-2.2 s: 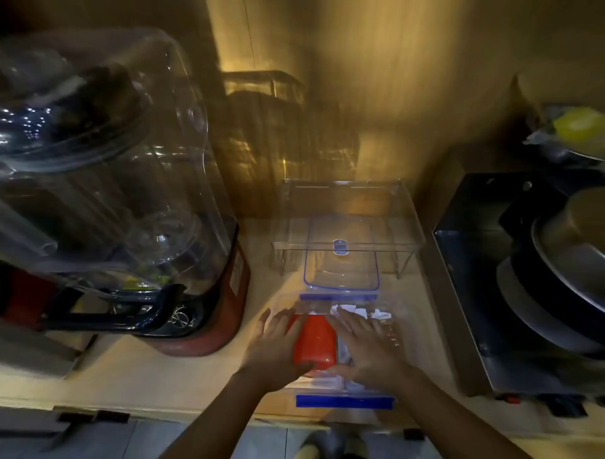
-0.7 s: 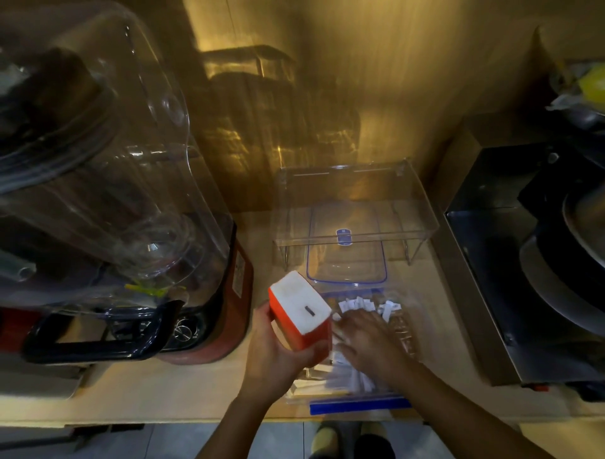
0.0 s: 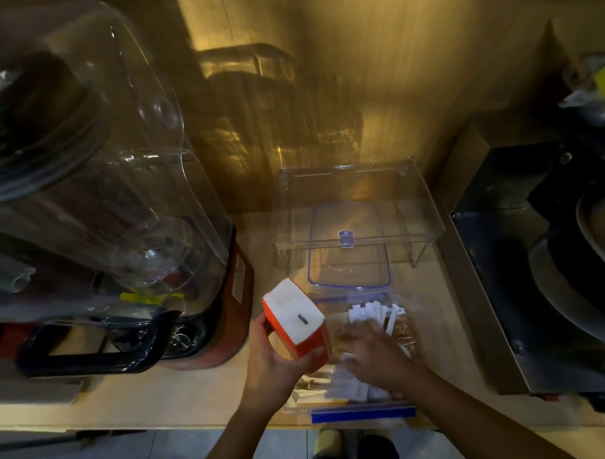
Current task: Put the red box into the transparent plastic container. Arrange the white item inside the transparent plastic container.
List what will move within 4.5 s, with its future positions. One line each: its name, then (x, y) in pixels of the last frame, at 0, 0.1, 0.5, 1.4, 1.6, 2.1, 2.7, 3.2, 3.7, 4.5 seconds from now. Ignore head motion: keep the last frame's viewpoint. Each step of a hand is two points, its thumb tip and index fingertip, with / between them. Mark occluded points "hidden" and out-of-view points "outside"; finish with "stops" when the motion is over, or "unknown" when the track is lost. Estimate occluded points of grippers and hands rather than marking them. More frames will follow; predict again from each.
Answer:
red box with white end: (296, 324) (295, 320) (296, 311) (288, 296) (309, 300) (331, 328) (325, 324) (324, 327) (324, 327) (320, 331)
small white square block: hidden hidden hidden hidden (348, 340) (379, 319) (370, 323) stops
bunch of white paper-wrapped sticks: (348, 377) (353, 369) (350, 367) (338, 374) (359, 371) (359, 371) (347, 370) (348, 376) (350, 380) (342, 380)
left hand: (327, 353)/(278, 307) (326, 349)/(274, 303) (322, 338)/(275, 295) (325, 330)/(271, 282) (340, 336)/(292, 283) (354, 348)/(330, 293) (327, 344)/(324, 309) (346, 376)/(339, 349) (348, 377)/(325, 356) (313, 349)/(307, 312)
right hand: (343, 353)/(336, 346) (357, 325)/(366, 302) (339, 335)/(346, 301) (322, 333)/(317, 310) (346, 337)/(342, 315) (384, 319)/(381, 304) (365, 375)/(346, 366) (372, 373)/(342, 367) (356, 361)/(351, 370) (336, 334)/(330, 325)

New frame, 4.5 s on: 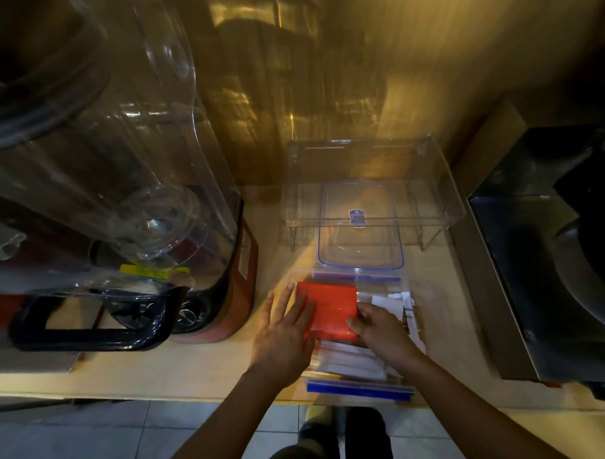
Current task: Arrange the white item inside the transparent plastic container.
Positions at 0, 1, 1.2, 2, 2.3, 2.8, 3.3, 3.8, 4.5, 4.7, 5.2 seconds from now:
bunch of white paper-wrapped sticks: (348, 361) (364, 363) (365, 364) (366, 368) (364, 366) (368, 368) (363, 366) (358, 362) (352, 367) (351, 364) (350, 361)
left hand: (320, 329)/(315, 292) (349, 356)/(363, 345) (342, 351)/(350, 343) (347, 352)/(346, 351) (339, 350)/(338, 350) (360, 358)/(359, 348) (362, 369)/(350, 345) (367, 388)/(358, 350) (361, 392)/(349, 346) (360, 392)/(346, 358) (359, 391)/(344, 359)
right hand: (344, 316)/(337, 306) (371, 346)/(361, 345) (393, 360)/(379, 344) (391, 349)/(379, 345) (398, 357)/(386, 344) (392, 349)/(384, 354) (383, 355)/(376, 360) (384, 355)/(379, 352) (378, 361)/(372, 370) (377, 361)/(369, 365) (376, 360)/(368, 366)

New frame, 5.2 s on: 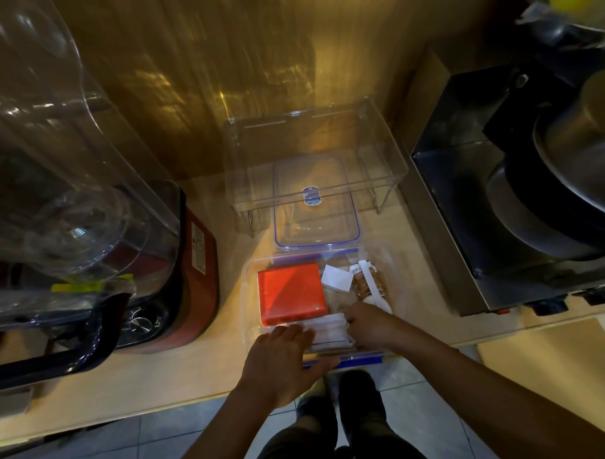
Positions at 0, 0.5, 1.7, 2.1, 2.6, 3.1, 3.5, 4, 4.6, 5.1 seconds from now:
white round case: (377, 305) hidden hidden (356, 286) (350, 292) (354, 290) (346, 294) (351, 302) (340, 300) (342, 298)
bunch of white paper-wrapped sticks: (324, 332) (338, 336) stops
left hand: (333, 357)/(317, 332) (337, 290)/(337, 276) (340, 302)/(337, 278) (331, 279)/(334, 291) (350, 301)/(340, 280) (353, 283)/(348, 281) (352, 310)/(337, 286) (341, 324)/(343, 305) (337, 308)/(340, 284) (336, 307)/(333, 283)
right hand: (348, 326)/(342, 333) (347, 287)/(351, 271) (369, 302)/(357, 292) (339, 303)/(343, 273) (351, 310)/(345, 274) (352, 299)/(351, 282) (358, 300)/(350, 278) (349, 306)/(358, 294) (344, 297)/(341, 288) (366, 307)/(371, 287)

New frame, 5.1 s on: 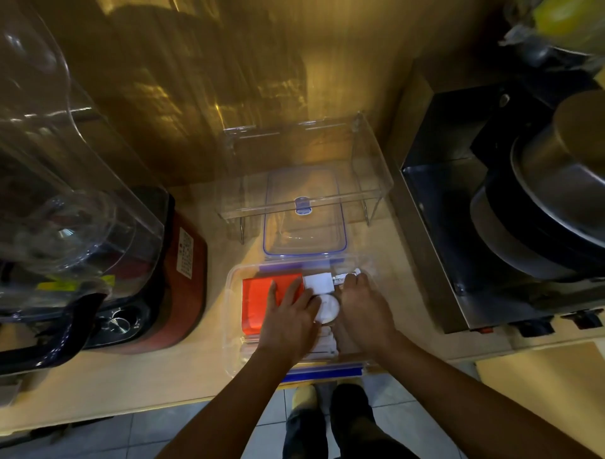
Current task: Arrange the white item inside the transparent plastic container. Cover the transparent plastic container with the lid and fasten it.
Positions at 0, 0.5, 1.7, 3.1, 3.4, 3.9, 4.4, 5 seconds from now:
clear lid with blue rim: (303, 209) (303, 209) (303, 209) (303, 209) (303, 209) (303, 208) (301, 196) (333, 247)
bunch of white paper-wrapped sticks: (320, 345) (320, 345) (281, 350) (271, 332) stops
brown packet with white top: (348, 283) (343, 284) (353, 299) (337, 285) (335, 284) (328, 274) stops
left hand: (318, 317)/(318, 293) (320, 313)/(320, 295) (275, 340)/(288, 331) (290, 324)/(300, 285) (291, 322)/(299, 287) (274, 229)/(254, 232) (269, 223)/(269, 234) (251, 229)/(261, 236)
right hand: (348, 319)/(354, 299) (349, 289)/(347, 281) (293, 341)/(293, 343) (349, 292)/(352, 285) (350, 292)/(351, 284) (331, 224)/(347, 229) (338, 213)/(342, 213) (394, 238)/(386, 229)

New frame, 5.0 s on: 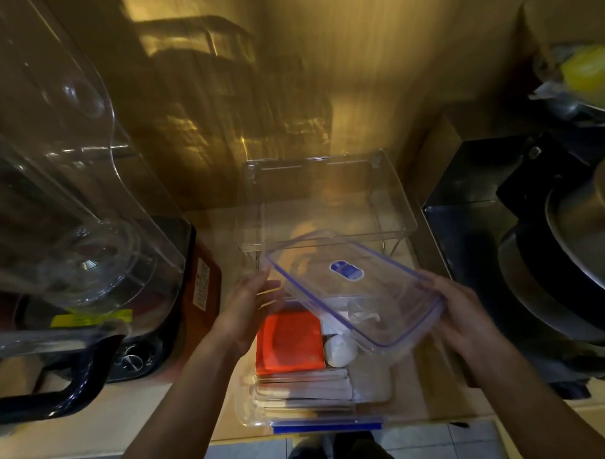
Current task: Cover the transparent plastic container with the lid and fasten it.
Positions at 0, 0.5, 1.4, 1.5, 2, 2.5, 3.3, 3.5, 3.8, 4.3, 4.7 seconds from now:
clear plastic container with blue latches: (326, 363) (326, 363) (326, 363) (326, 359) (323, 321) (325, 320) (328, 339) stops
clear lid with blue rim: (352, 286) (345, 304) (326, 349) (324, 344) (320, 305) (322, 307) (324, 327) stops
left hand: (271, 265)/(280, 272) (268, 291)/(267, 289) (255, 360)/(235, 330) (253, 355)/(232, 327) (253, 317)/(235, 303) (280, 300)/(262, 269) (288, 307)/(274, 274) (288, 307)/(274, 276) (289, 307)/(275, 275) (339, 414)/(332, 357) (318, 432)/(332, 372)
right hand: (417, 282)/(409, 272) (408, 276)/(403, 262) (377, 317)/(380, 293) (373, 309)/(374, 288) (365, 272)/(373, 249) (362, 273)/(371, 244) (333, 269)/(344, 263) (332, 275)/(341, 262) (337, 282)/(338, 261) stops

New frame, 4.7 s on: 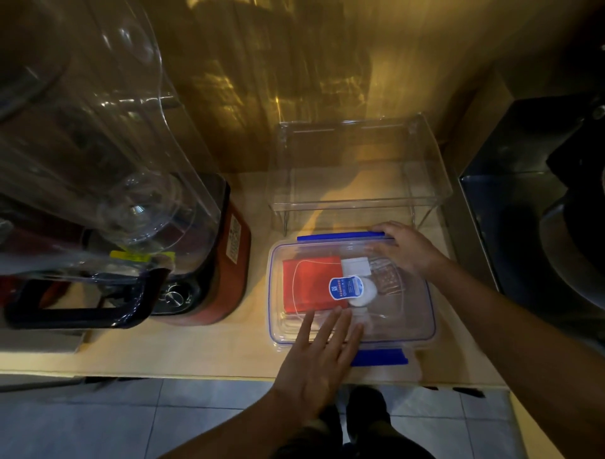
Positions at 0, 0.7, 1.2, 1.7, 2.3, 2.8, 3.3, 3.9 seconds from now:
red box with white end: (314, 285) (314, 285) (314, 285) (314, 285) (314, 285) (317, 282) (317, 100) (316, 130)
clear plastic container with blue latches: (351, 300) (350, 299) (347, 301) (346, 299) (346, 303) (358, 298) (372, 118) (354, 142)
clear lid with blue rim: (348, 289) (347, 288) (345, 290) (344, 290) (344, 291) (356, 276) (368, 87) (349, 123)
white round case: (362, 292) (362, 292) (362, 292) (362, 292) (362, 292) (374, 296) (392, 121) (368, 139)
small white square block: (355, 267) (355, 267) (355, 267) (355, 267) (355, 267) (370, 271) (387, 95) (369, 117)
bunch of white paper-wrapped sticks: (307, 325) (307, 325) (307, 325) (307, 325) (307, 325) (326, 324) hidden hidden
brown packet with white top: (386, 277) (386, 277) (386, 277) (386, 277) (386, 277) (405, 286) (433, 104) (400, 125)
left hand: (335, 379)/(353, 328) (380, 353)/(407, 307) (359, 356)/(383, 323) (362, 350)/(379, 326) (285, 280)/(276, 267) (278, 285)/(279, 264) (269, 111)/(271, 94) (284, 132)/(274, 128)
right hand: (364, 244)/(368, 227) (365, 247)/(368, 232) (326, 251)/(329, 230) (327, 245)/(329, 233) (399, 274)/(397, 272) (433, 266)/(420, 270) (463, 75)/(460, 77) (414, 110)/(414, 114)

